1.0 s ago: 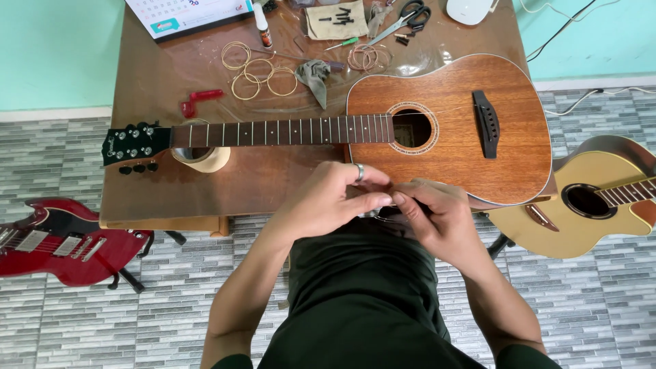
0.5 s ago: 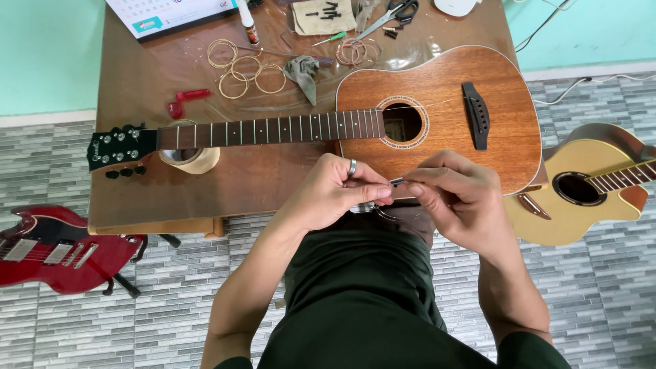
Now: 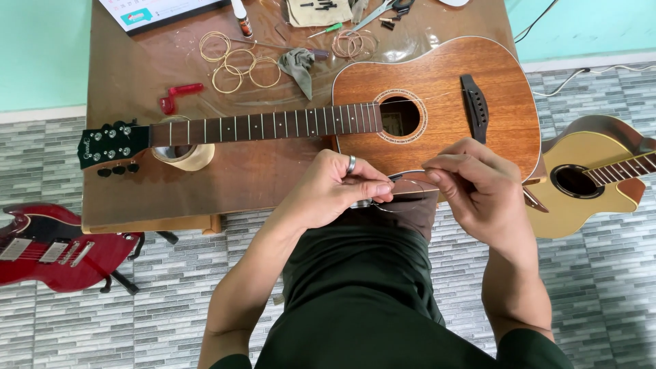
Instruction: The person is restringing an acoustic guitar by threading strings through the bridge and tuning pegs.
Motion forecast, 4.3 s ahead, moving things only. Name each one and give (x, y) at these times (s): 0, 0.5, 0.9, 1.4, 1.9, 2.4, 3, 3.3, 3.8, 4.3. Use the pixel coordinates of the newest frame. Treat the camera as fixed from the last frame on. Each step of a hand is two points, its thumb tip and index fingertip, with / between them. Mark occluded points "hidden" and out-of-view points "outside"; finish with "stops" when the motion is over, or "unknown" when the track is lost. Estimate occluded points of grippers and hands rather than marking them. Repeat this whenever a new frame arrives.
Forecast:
coiled guitar string: (399, 194) (394, 168) (390, 167) (380, 186) (394, 198) (392, 191) (382, 202) (381, 202) (380, 190) (376, 183)
left hand: (388, 191)/(391, 183) (369, 162)/(370, 155) (373, 167)/(373, 160) (377, 173)/(379, 169) (375, 180)/(383, 177) (367, 183)/(380, 181) (370, 181)/(385, 201) (365, 186)/(375, 198) (372, 182)/(375, 184) (361, 168)/(360, 170)
right hand: (430, 166)/(424, 167) (432, 165)/(423, 160) (422, 161)/(413, 150) (396, 196)/(386, 198) (396, 177)/(383, 175) (406, 172)/(394, 184) (387, 180)/(386, 205) (400, 174)/(385, 176) (396, 181)/(388, 176) (402, 196)/(403, 184)

